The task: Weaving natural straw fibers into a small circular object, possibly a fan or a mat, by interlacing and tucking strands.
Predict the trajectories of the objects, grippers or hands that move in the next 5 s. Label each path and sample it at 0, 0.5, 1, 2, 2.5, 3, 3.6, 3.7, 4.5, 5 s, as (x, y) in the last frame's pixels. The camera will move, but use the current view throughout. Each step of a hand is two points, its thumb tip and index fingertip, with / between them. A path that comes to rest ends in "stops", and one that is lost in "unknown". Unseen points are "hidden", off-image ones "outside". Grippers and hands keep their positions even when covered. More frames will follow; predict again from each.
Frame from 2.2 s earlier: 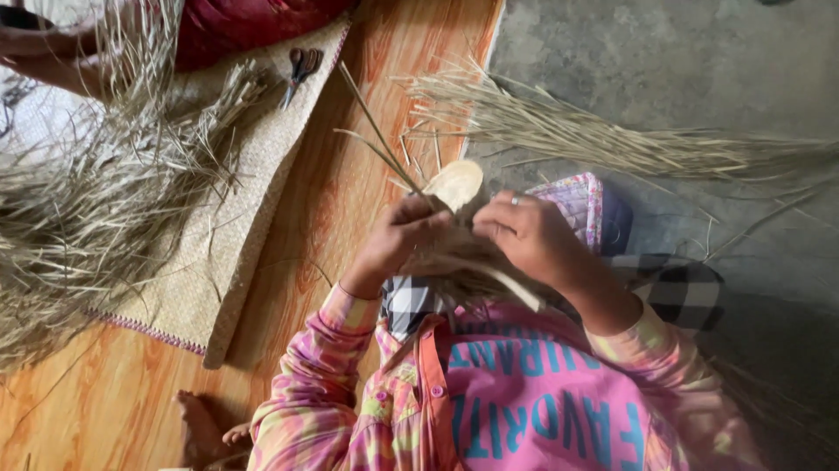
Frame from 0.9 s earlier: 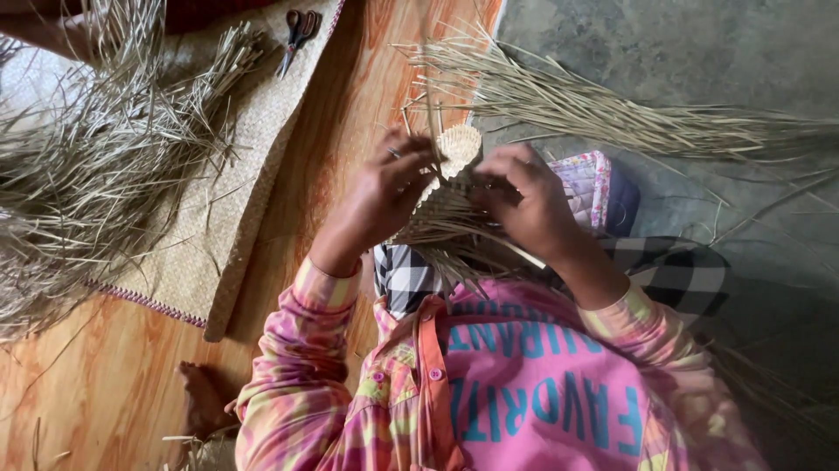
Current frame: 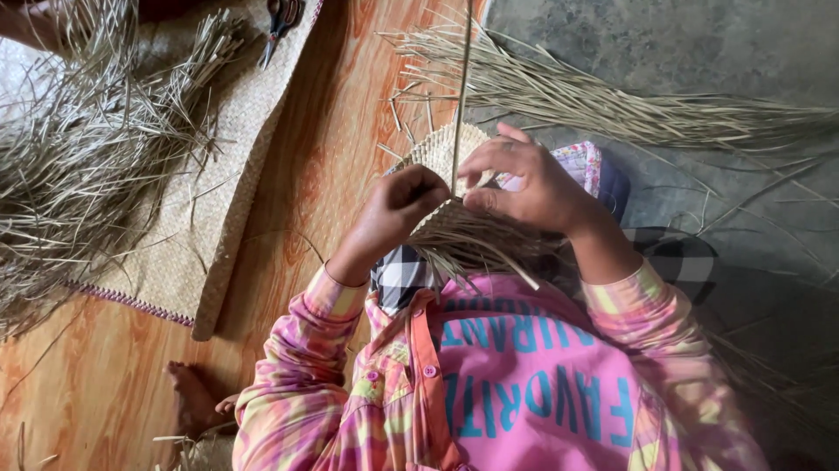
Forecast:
left hand: (444, 198)/(448, 192) (459, 207)/(461, 198) (451, 200)/(455, 189) (467, 227)/(469, 218) (455, 221)/(456, 212) (465, 211)/(467, 204) (462, 215)/(462, 196) (460, 210)/(462, 177) (465, 186)/(464, 177) (441, 168)/(463, 182)
right hand: (461, 200)/(463, 184) (462, 174)/(468, 173) (502, 166)/(508, 164) (467, 198)/(471, 195) (479, 203)/(478, 204) (469, 185)/(474, 189) (485, 195)/(487, 191) (494, 201)/(497, 194) (496, 200)/(498, 191) (492, 193)/(494, 188)

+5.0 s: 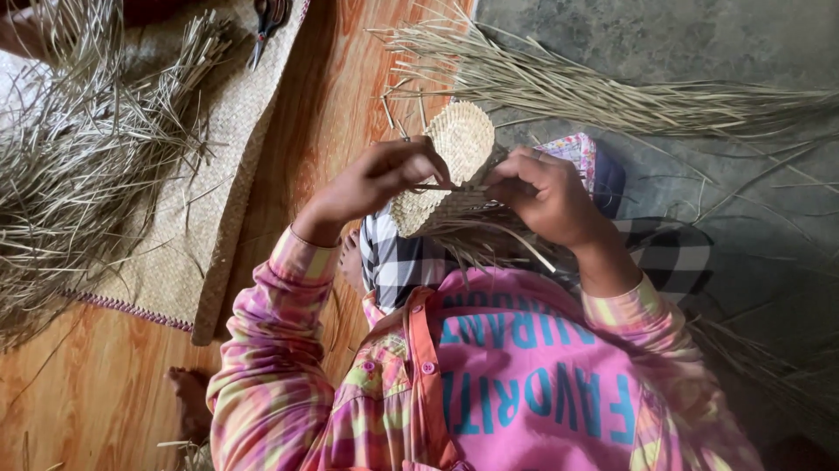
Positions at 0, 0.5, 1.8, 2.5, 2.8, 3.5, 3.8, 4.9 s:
small round woven straw basket: (451, 171) (448, 175) (448, 175) (441, 166) (439, 169) (438, 171) (438, 172) (430, 177)
left hand: (430, 163)/(454, 177) (443, 190)/(444, 202) (448, 200)/(435, 214) (436, 194)/(424, 184) (436, 194)/(425, 181) (432, 193)/(424, 182) (421, 192)/(412, 178) (422, 199)/(415, 186)
right hand: (484, 188)/(485, 182) (482, 200)/(488, 196) (490, 190)/(478, 204) (469, 184)/(453, 180) (489, 182)/(453, 176) (461, 189)/(467, 185) (503, 185)/(513, 185) (463, 189)/(468, 187)

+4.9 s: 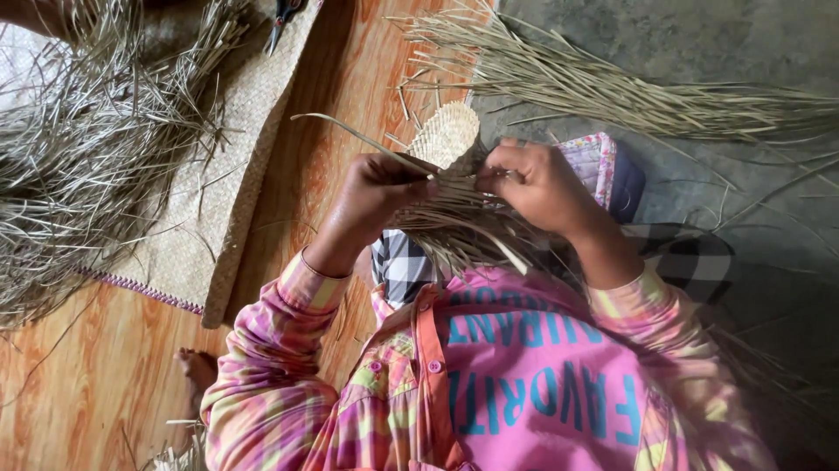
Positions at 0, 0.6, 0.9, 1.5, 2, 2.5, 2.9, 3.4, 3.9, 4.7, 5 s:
small round woven straw basket: (448, 170) (452, 169) (451, 162) (449, 160) (446, 158) (443, 160) (440, 163) (438, 165) (437, 163) (460, 149) (448, 157)
left hand: (439, 193)/(432, 179) (434, 185)/(431, 177) (427, 170)/(425, 168) (431, 171)/(433, 157) (426, 171)/(429, 160) (440, 172)/(442, 165) (437, 176)/(440, 171) (436, 167)/(442, 168) (444, 176)/(443, 154) (354, 139)/(379, 151) (258, 112)/(289, 102)
right hand: (481, 184)/(486, 183) (488, 189)/(495, 187) (514, 163)/(538, 114) (475, 166)/(470, 162) (480, 166)/(467, 167) (477, 166)/(463, 170) (458, 167)/(460, 169) (457, 167)/(464, 164) (461, 177)/(473, 158) (459, 181)/(471, 171) (492, 173)/(496, 165)

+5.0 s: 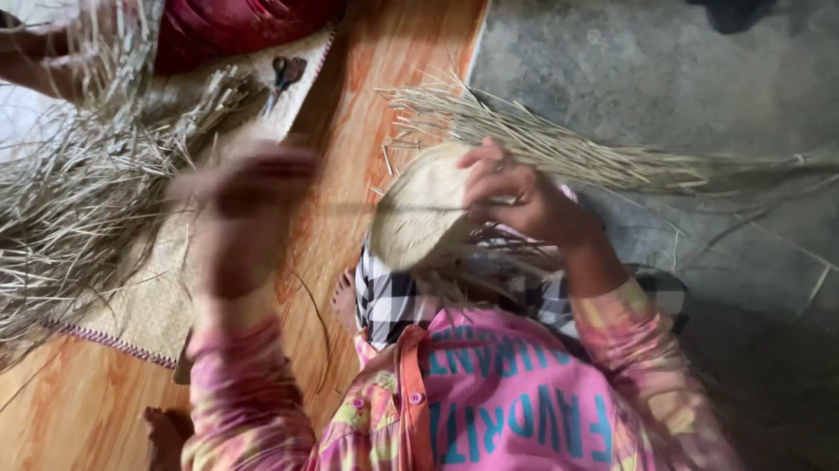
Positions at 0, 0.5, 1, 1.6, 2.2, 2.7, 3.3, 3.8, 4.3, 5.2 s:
small round woven straw basket: (433, 209) (424, 239) (418, 223) (416, 213) (423, 212) (420, 215) (421, 220) (422, 220) (426, 219) (435, 209)
left hand: (276, 171)/(301, 163) (466, 248)/(474, 242) (435, 241)/(432, 237) (418, 237)/(422, 231) (405, 229)/(406, 228) (422, 233)/(422, 226) (421, 241)/(418, 239) (423, 239)/(418, 238) (428, 238)/(426, 233) (425, 247)/(432, 229)
right hand: (471, 223)/(474, 216) (475, 233)/(472, 233) (441, 226)/(445, 221) (445, 233)/(453, 227) (457, 226)/(464, 219) (460, 240)/(464, 229) (452, 249)/(457, 243) (455, 248)/(461, 241) (457, 247)/(461, 242) (449, 227)/(457, 218)

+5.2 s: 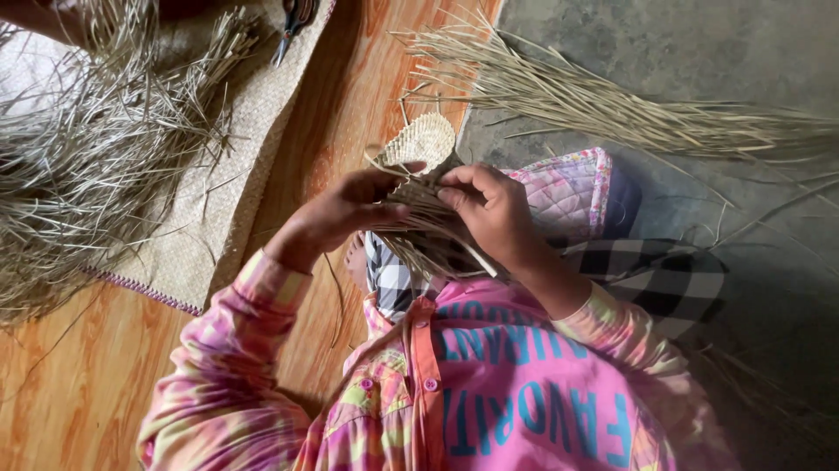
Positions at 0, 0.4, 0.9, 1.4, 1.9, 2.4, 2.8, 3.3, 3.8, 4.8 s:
small round woven straw basket: (421, 174) (419, 180) (410, 183) (408, 183) (400, 181) (394, 182) (390, 181) (384, 183) stops
left hand: (408, 218)/(419, 195) (411, 203)/(405, 183) (408, 209)/(408, 192) (413, 217)/(409, 197) (413, 222)/(410, 200) (411, 213)/(407, 201) (409, 227)/(410, 205) (406, 215)/(405, 206) (409, 214)/(408, 202) (390, 214)/(384, 185)
right hand: (437, 194)/(445, 185) (438, 194)/(436, 188) (451, 210)/(443, 204) (445, 205)/(446, 195) (445, 200)/(439, 201) (450, 201)/(432, 200) (445, 204)/(438, 201) (439, 204)/(420, 205) (446, 202)/(423, 206) (469, 196)/(450, 173)

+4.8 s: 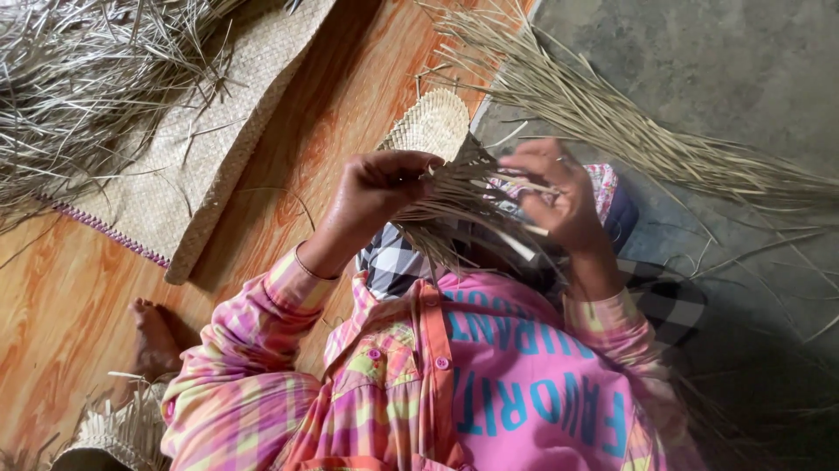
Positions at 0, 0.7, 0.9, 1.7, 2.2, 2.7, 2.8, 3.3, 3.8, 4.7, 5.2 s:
small round woven straw basket: (435, 157) (435, 158) (435, 156) (415, 153) (512, 128) (540, 194) (573, 179) (574, 166) (581, 191) (614, 209) (607, 207)
left hand: (437, 194)/(435, 163) (424, 179)/(423, 158) (420, 178)/(421, 157) (357, 142)/(363, 145) (503, 211)/(500, 208) (543, 155)/(579, 80) (575, 123)/(590, 114) (530, 128)/(531, 115) (550, 144)/(547, 110) (569, 196)/(572, 192) (558, 202)/(575, 178)
right hand: (513, 191)/(502, 164) (482, 168)/(486, 169) (479, 170)/(481, 168) (595, 140)/(601, 143) (572, 168)/(582, 152) (628, 176)/(613, 161) (655, 157)/(687, 124) (644, 170)/(639, 209) (653, 189)/(661, 208) (616, 204)/(614, 208) (618, 190)/(619, 195)

